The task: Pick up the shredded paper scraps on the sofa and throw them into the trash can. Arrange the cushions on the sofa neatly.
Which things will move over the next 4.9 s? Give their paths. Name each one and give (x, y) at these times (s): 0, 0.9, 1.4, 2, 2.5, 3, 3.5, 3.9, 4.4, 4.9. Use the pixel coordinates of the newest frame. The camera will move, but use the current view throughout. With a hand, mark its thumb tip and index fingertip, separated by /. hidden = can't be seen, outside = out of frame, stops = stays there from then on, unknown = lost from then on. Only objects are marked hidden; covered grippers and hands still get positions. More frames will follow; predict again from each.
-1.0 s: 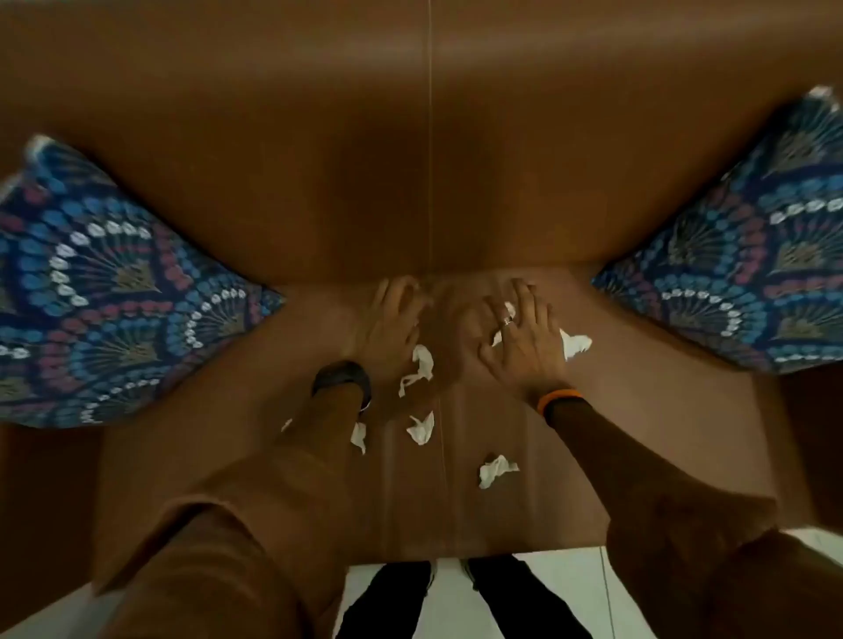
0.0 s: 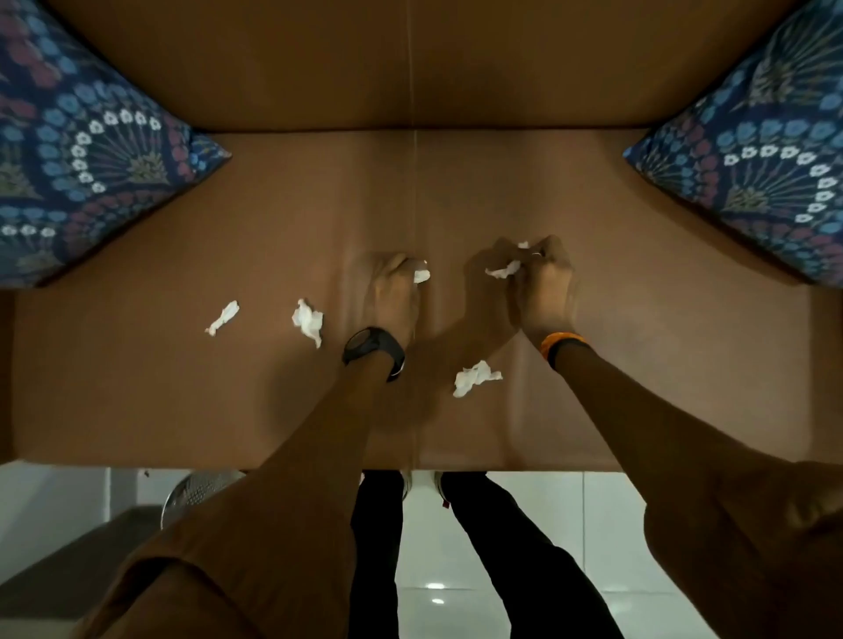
blue floral patterned cushion: (72, 158) (72, 158) (72, 158) (72, 158) (72, 158) (72, 158) (72, 158) (72, 158) outside (86, 39)
thin white paper scrap: (223, 318) (223, 318) (223, 318) (268, 314) hidden hidden hidden hidden hidden hidden
crumpled white paper scrap: (308, 321) (308, 321) (308, 321) (308, 321) (346, 343) (208, 515) hidden hidden hidden hidden
crumpled white paper scrap: (476, 378) (476, 378) (476, 378) (476, 378) (433, 381) (220, 517) hidden hidden hidden hidden
long twisted white paper scrap: (421, 274) (215, 502) hidden hidden hidden hidden hidden hidden hidden hidden
small white paper scrap: (504, 270) (221, 503) hidden hidden hidden hidden hidden hidden hidden hidden
left hand: (403, 284)/(417, 264) (217, 517)/(207, 496) (199, 490)/(180, 464) (252, 335)/(262, 318) (340, 351)/(345, 348) (206, 522)/(205, 517) (181, 530)/(151, 508) (49, 389)/outside outside outside
right hand: (533, 272)/(524, 267) (230, 507)/(227, 493) (236, 477)/(226, 462) (403, 392)/(389, 377) (446, 407)/(438, 419) (214, 525)/(209, 519) (185, 516)/(179, 499) (55, 377)/(65, 313) (23, 148)/(74, 57) (165, 146)/(215, 69)

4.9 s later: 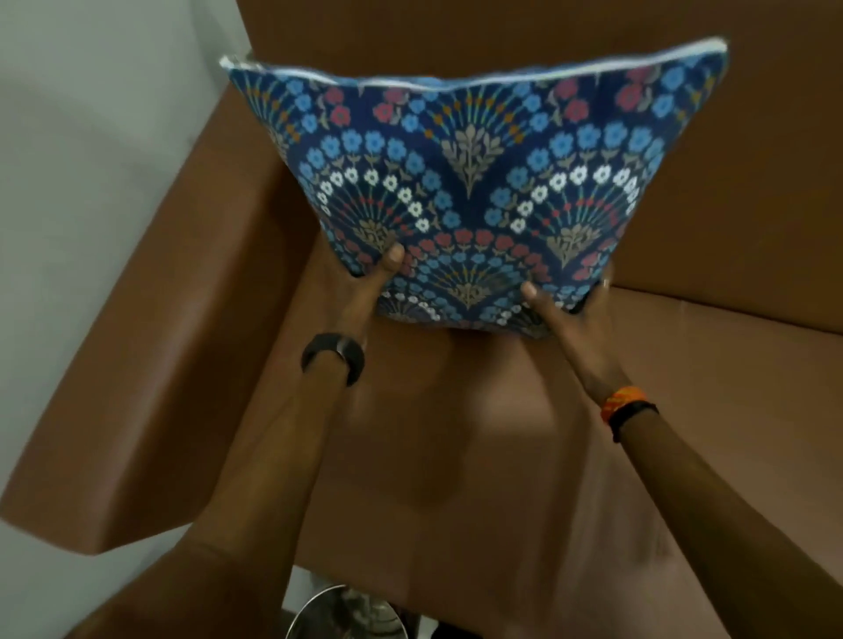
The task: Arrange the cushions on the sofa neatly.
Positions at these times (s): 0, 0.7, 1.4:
blue floral patterned cushion: (468, 191) (511, 213) (511, 213)
left hand: (404, 247)/(343, 209) (769, 484)/(744, 410) outside
right hand: (529, 291)/(588, 238) (777, 483)/(836, 444) outside

